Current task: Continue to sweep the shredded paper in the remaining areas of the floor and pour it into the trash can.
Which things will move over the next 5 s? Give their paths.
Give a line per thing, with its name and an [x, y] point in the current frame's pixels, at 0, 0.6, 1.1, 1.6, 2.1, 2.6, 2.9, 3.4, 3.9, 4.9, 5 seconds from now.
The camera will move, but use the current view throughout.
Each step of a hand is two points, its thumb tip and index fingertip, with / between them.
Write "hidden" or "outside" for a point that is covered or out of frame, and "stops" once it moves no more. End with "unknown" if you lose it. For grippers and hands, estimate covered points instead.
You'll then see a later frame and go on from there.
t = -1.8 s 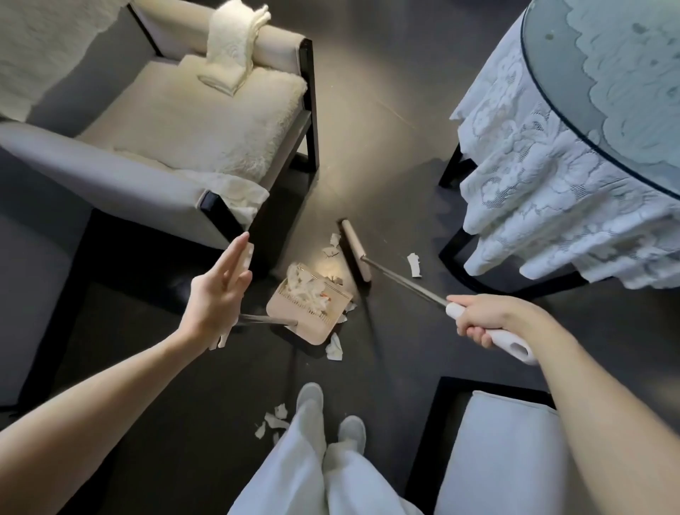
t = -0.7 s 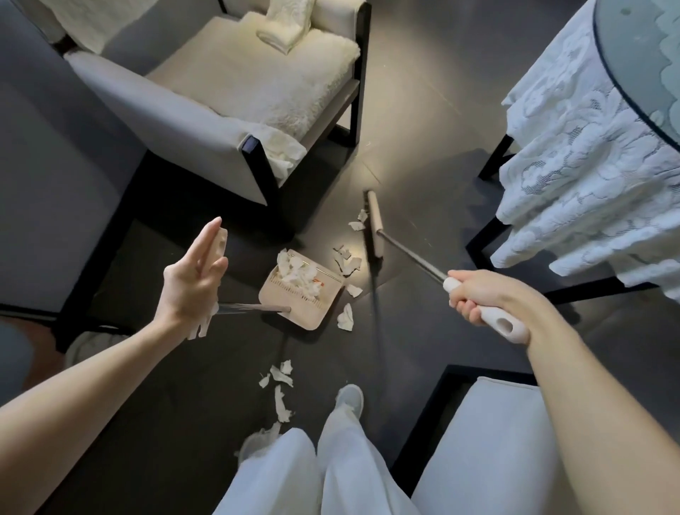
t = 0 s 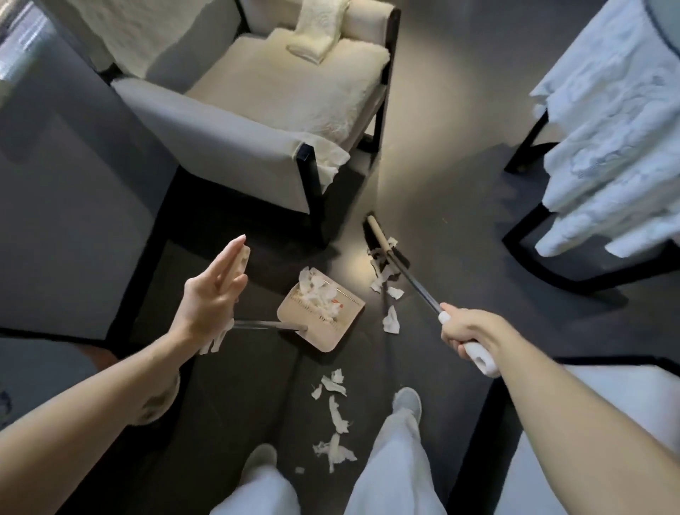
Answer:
broom with metal shaft and white grip: [420, 290] [335, 494] [306, 510] outside outside outside outside outside outside outside outside
beige long-handled dustpan: [317, 314] [179, 436] [157, 484] outside outside outside outside outside outside outside outside
pile of shredded white paper: [318, 295] [194, 416] [170, 462] outside outside outside outside outside outside outside outside
left hand: [244, 277]/[243, 235] [131, 350]/[139, 314] [94, 391]/[95, 362] outside outside outside outside/[62, 514] outside outside outside outside
right hand: [455, 338]/[441, 304] outside outside outside outside outside outside outside outside outside outside

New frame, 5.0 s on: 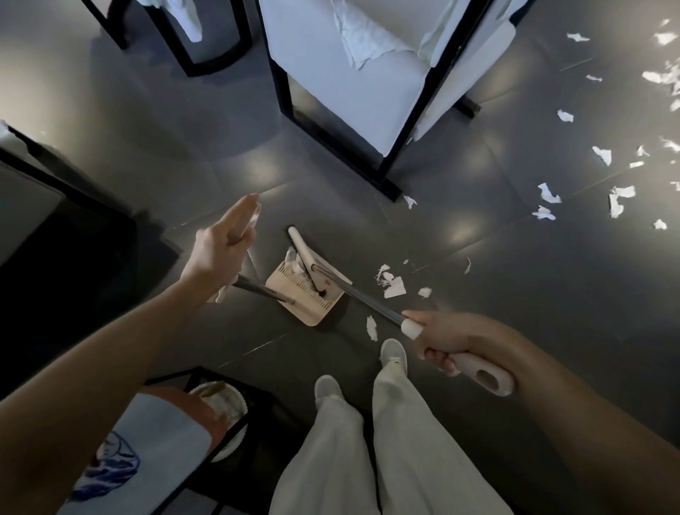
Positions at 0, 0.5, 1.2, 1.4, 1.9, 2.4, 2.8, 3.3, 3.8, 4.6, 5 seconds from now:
broom with metal shaft and white grip: [370, 302] [544, 304] outside outside outside outside outside outside outside outside outside
beige long-handled dustpan: [302, 293] [469, 265] outside outside outside outside outside outside outside outside outside
pile of shredded white paper: [301, 272] [412, 231] outside outside outside outside outside outside outside outside outside
left hand: [251, 230]/[252, 195] [435, 195]/[456, 152] outside outside outside outside outside outside outside outside outside
right hand: [422, 352]/[397, 315] [592, 369]/[563, 321] outside outside outside outside outside outside outside outside outside

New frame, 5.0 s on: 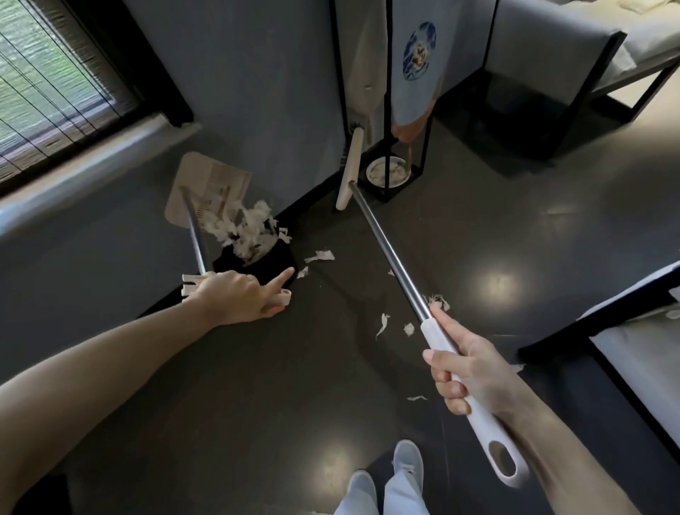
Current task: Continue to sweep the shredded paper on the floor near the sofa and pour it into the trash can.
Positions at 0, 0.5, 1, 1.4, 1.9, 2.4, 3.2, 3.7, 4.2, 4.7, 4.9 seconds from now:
broom with metal shaft and white grip: [391, 256] [375, 287] [365, 286] [425, 316] [481, 278] [456, 313] [577, 429] [653, 493] [599, 385] [572, 428] outside
beige long-handled dustpan: [204, 196] [207, 230] [147, 268] [316, 395] [430, 341] [393, 363] outside outside outside outside outside
pile of shredded white paper: [243, 229] [259, 241] stops
left hand: [286, 306]/[295, 262] [261, 303]/[265, 269] [132, 225]/[103, 170] [222, 274]/[202, 227] [365, 265]/[361, 229] [341, 291]/[335, 255] [378, 419]/[374, 373] [473, 435]/[463, 387] [478, 495]/[463, 450] outside outside
right hand: [422, 355]/[423, 301] [403, 378]/[406, 327] [397, 373]/[401, 323] [457, 403]/[460, 351] [520, 339]/[507, 303] [509, 371]/[487, 333] outside/[635, 462] outside outside/[626, 392] [641, 483]/[597, 443] outside

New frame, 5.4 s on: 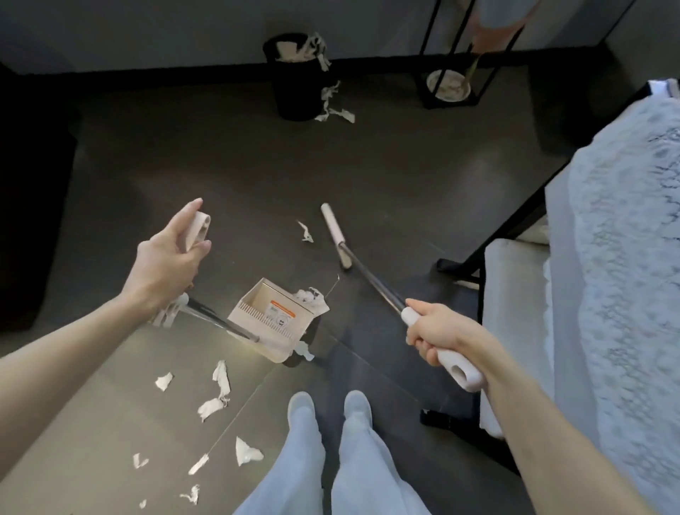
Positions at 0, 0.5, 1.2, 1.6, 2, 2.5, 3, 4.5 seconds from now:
broom with metal shaft and white grip: [375, 281] [362, 255] [352, 309] [378, 288] [357, 338] outside outside outside
beige long-handled dustpan: [269, 322] [272, 332] [294, 352] [282, 395] [249, 450] outside outside outside
left hand: [206, 237]/[199, 193] [194, 280]/[177, 241] [182, 309]/[154, 268] [172, 354]/[144, 314] [129, 420]/[96, 384] outside outside outside
right hand: [414, 336]/[403, 296] [376, 292]/[383, 276] [412, 340]/[382, 314] [433, 330]/[410, 298] [406, 390]/[389, 350] outside outside outside

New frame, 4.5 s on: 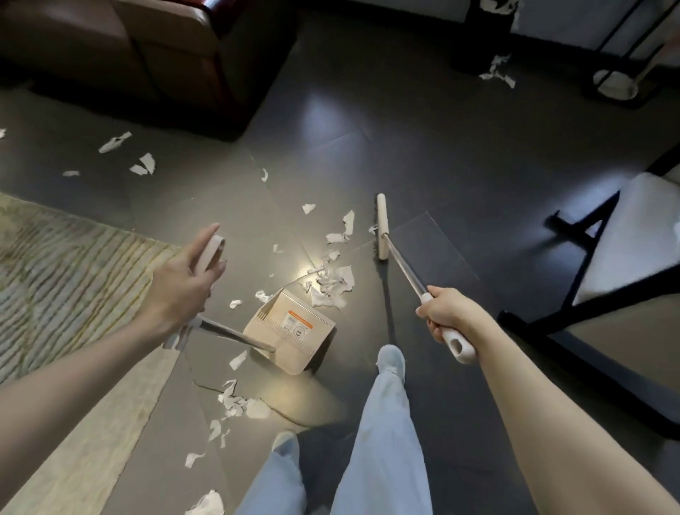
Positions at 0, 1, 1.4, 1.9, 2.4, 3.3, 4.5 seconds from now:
broom with metal shaft and white grip: [405, 267] [340, 119] [293, 126] [383, 189] [414, 233] [390, 285] [317, 272]
beige long-handled dustpan: [286, 333] [316, 179] [280, 145] [335, 226] [397, 351] [356, 345] [305, 320]
left hand: [223, 260]/[219, 219] [230, 141]/[212, 103] [210, 130]/[192, 88] [265, 222]/[240, 184] [306, 356]/[287, 323] [271, 333]/[245, 310] [214, 336]/[175, 327]
right hand: [424, 312]/[427, 289] [367, 137]/[358, 139] [324, 135]/[316, 137] [424, 196]/[402, 194] [466, 239]/[437, 230] [462, 289]/[419, 279] [367, 245]/[347, 259]

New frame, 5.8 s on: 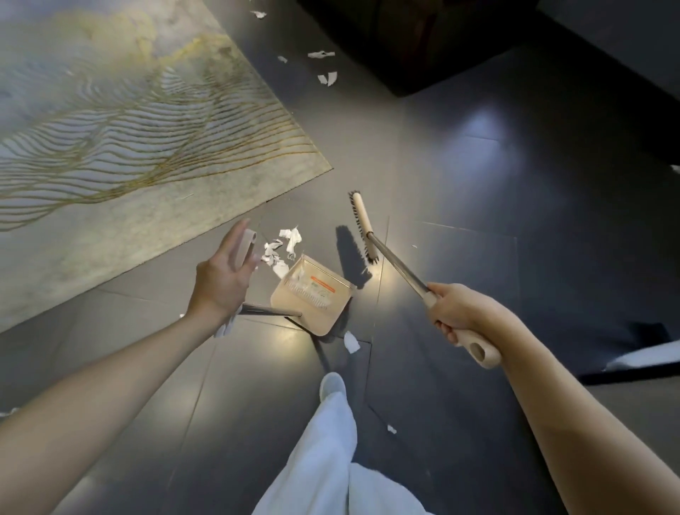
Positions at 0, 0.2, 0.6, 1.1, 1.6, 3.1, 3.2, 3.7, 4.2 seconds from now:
broom with metal shaft and white grip: [399, 265] [411, 348] [368, 424] [289, 490] outside outside outside outside outside
beige long-handled dustpan: [309, 297] [291, 367] [272, 435] [233, 451] outside outside outside outside outside
left hand: [255, 251]/[246, 219] [225, 318]/[218, 281] [224, 362]/[226, 330] [205, 360]/[216, 330] [260, 459]/[294, 438] outside outside outside outside
right hand: [436, 315]/[419, 291] [447, 405]/[437, 406] [392, 506]/[384, 488] outside outside outside outside outside outside

